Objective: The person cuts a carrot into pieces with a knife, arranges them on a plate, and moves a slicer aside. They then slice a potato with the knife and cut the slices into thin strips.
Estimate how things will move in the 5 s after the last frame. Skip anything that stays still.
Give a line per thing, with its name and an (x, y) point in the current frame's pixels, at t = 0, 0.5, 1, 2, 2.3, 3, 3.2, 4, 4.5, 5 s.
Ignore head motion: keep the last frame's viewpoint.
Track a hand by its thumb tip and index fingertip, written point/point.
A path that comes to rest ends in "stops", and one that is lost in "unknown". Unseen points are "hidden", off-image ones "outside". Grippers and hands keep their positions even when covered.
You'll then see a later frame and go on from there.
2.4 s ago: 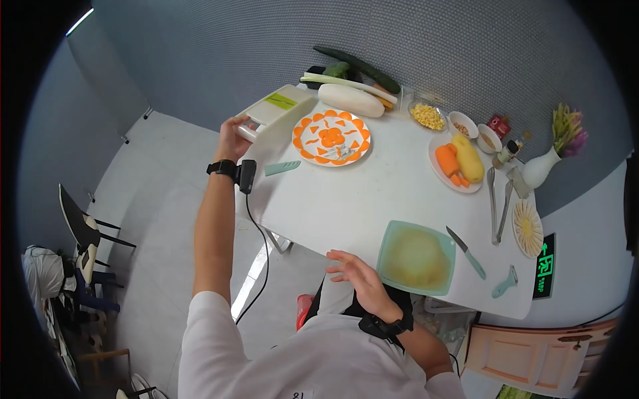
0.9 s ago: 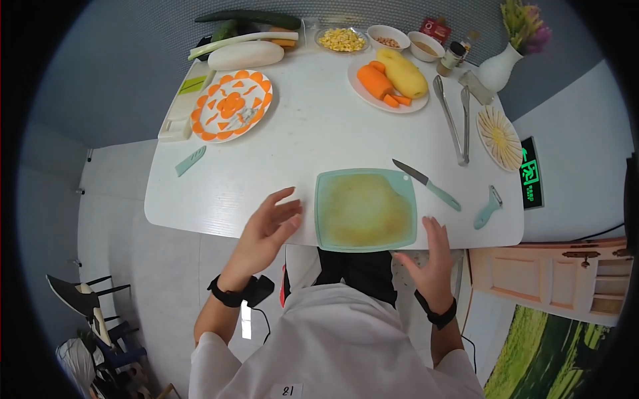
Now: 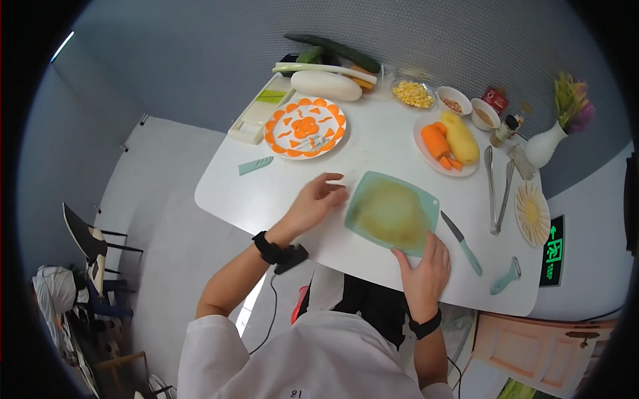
teal knife sheath: (256, 165) (259, 164) (232, 158) stops
left hand: (342, 195)/(340, 180) (245, 177)/(250, 163) (225, 167)/(223, 155) (337, 162)/(327, 164) (361, 132)/(351, 133) (396, 102)/(399, 108) (402, 99)/(405, 102) (402, 92)/(399, 96) (437, 99)/(433, 106) (436, 97)/(435, 104)
right hand: (397, 254)/(430, 232) (410, 264)/(433, 241) (413, 268)/(434, 244) (509, 210)/(511, 218) (508, 205)/(511, 210) (502, 201)/(504, 209) (503, 200)/(503, 211) (500, 195)/(499, 209) (503, 188)/(500, 211) (503, 188)/(499, 212)

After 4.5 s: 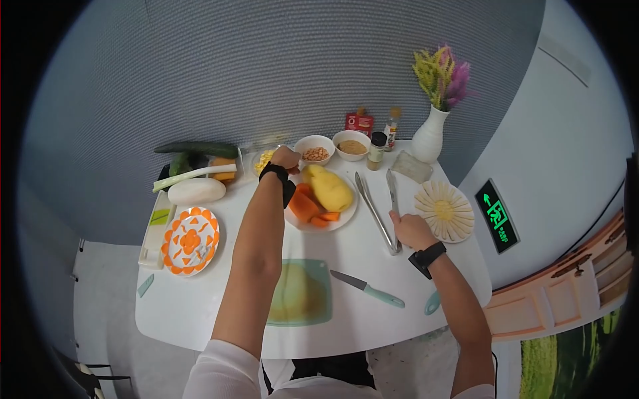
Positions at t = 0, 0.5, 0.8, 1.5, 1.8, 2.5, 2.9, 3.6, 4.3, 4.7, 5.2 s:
peeled potato: (329, 188) (329, 188) (329, 188) (323, 184) (320, 177) (235, 188) stops
large carrot chunk with a smaller piece: (303, 204) (303, 204) (303, 204) (303, 204) (303, 204) (303, 204) (303, 204) (299, 196) (265, 195) stops
pair of small carrot pieces: (324, 218) (324, 218) (324, 218) (324, 218) (324, 218) (324, 218) (324, 218) (324, 218) (325, 220) (326, 220) (325, 204)
left hand: (297, 156)/(296, 164) (295, 154)/(298, 162) (292, 161)/(289, 163) (213, 301)/(213, 292) (191, 315)/(192, 308) (198, 319)/(197, 314) stops
right hand: (392, 212)/(403, 231) (392, 212)/(402, 232) (393, 210)/(404, 230) (318, 203)/(325, 183) (309, 195)/(322, 174) (222, 199)/(236, 186) (220, 193)/(241, 182) (285, 202)/(302, 181) (260, 183)/(267, 184) (318, 221)/(326, 204) (325, 215)/(322, 205)

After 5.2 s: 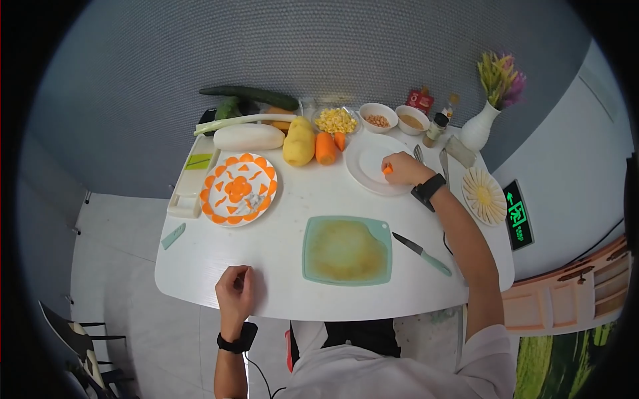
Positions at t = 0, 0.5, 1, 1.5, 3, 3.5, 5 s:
green cutting board: (346, 250) (346, 250) (346, 250) (346, 250) (353, 248) (402, 260) (499, 257)
pair of small carrot pieces: (387, 170) (358, 143) (348, 142) stops
left hand: (249, 271)/(248, 270) (248, 273)/(248, 271) (248, 273)/(248, 271) (250, 272)/(248, 271) (287, 255)/(292, 247) (308, 270)/(313, 258) (309, 288)/(307, 276)
right hand: (388, 179)/(384, 170) (349, 140)/(355, 139) (343, 139)/(345, 137) (375, 160)/(386, 166) (404, 251)/(399, 239) (446, 278)/(439, 268) (503, 282)/(501, 295)

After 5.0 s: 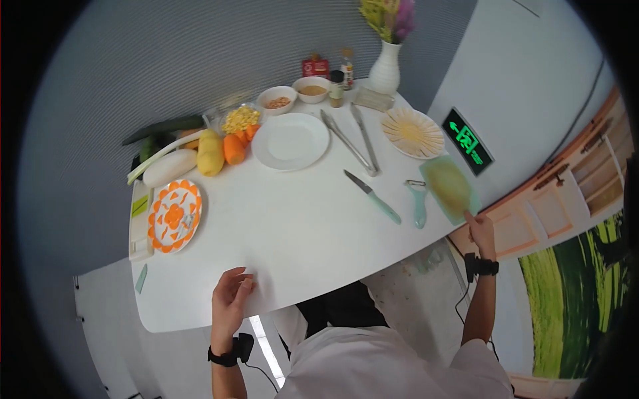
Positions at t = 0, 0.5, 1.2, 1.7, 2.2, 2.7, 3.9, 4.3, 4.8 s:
green cutting board: (450, 188) (448, 189) (443, 189) (443, 189) (443, 189) (443, 189) (464, 199) (438, 215) (305, 249)
left hand: (247, 281)/(245, 271) (250, 284)/(250, 277) (248, 283)/(254, 283) (249, 286)/(252, 284) (248, 286)/(250, 283) (248, 285)/(251, 284) (246, 284)/(250, 287) (250, 284)/(250, 281) (215, 160)/(196, 161)
right hand: (465, 211)/(469, 225) (469, 198)/(470, 207) (260, 168)/(273, 166) (196, 157)/(205, 149) (208, 154)/(215, 145) (205, 153)/(212, 148) (480, 210)/(478, 223) (479, 218)/(470, 209) (333, 232)/(330, 230)

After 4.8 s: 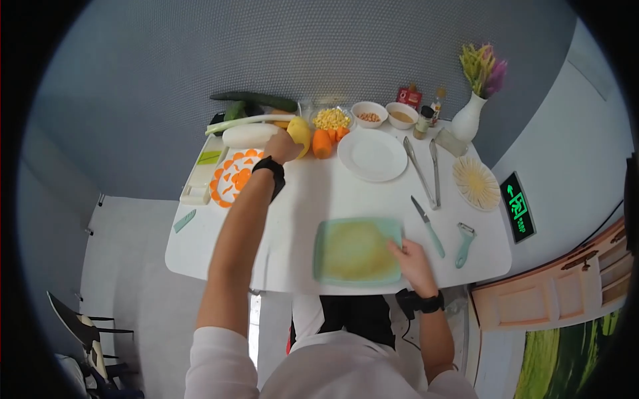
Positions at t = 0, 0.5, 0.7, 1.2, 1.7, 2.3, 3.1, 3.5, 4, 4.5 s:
peeled potato: (299, 137) (300, 136) (298, 137) (315, 208) (351, 236) (354, 247) (353, 251) (350, 251) (350, 251) (343, 252)
knife with teal handle: (428, 225) (428, 225) (428, 225) (428, 225) (428, 225) (428, 225) (425, 224) (429, 219) (319, 243) (302, 239)
left hand: (302, 146)/(283, 140) (311, 138)/(297, 143) (300, 129)/(294, 133) (294, 217)/(304, 218) (316, 247)/(344, 227) (329, 267)/(342, 248) (326, 276)/(329, 246) (315, 272)/(316, 255) (314, 267)/(329, 271) (296, 258)/(305, 259)
right hand: (389, 244)/(385, 242) (381, 267)/(399, 238) (376, 269)/(394, 240) (364, 242)/(369, 229) (368, 251)/(368, 226) (377, 270)/(371, 247) (428, 242)/(437, 239) (425, 243)/(430, 237) (316, 293)/(322, 271) (348, 275)/(346, 225)

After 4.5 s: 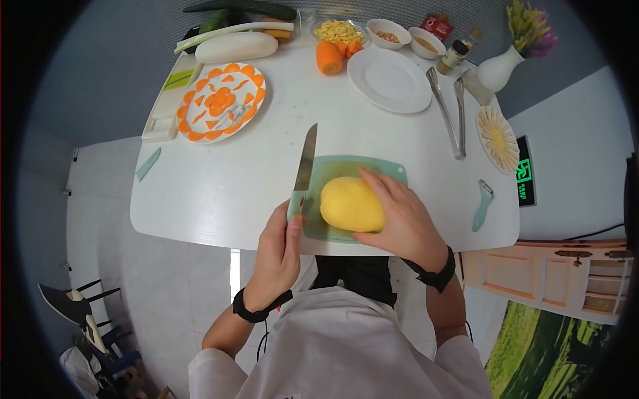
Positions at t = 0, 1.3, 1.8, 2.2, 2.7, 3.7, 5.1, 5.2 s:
peeled potato: (357, 204) (362, 196) (364, 196) (363, 193) (366, 193) (374, 201) (368, 206) (367, 206)
knife with teal handle: (302, 186) (314, 192) (312, 192) (312, 191) (307, 191) (298, 182) (344, 228) (346, 226)
left hand: (296, 216)/(305, 213) (302, 218)/(300, 209) (301, 217)/(300, 207) (304, 216)/(301, 207) (303, 216)/(299, 208) (298, 205)/(296, 207) (333, 252)/(329, 241) (336, 252)/(333, 241)
right hand: (361, 235)/(364, 169) (355, 220)/(383, 173) (361, 229)/(388, 171) (365, 222)/(383, 167) (372, 229)/(392, 169) (396, 224)/(387, 170) (378, 236)/(386, 180) (376, 238)/(385, 180)

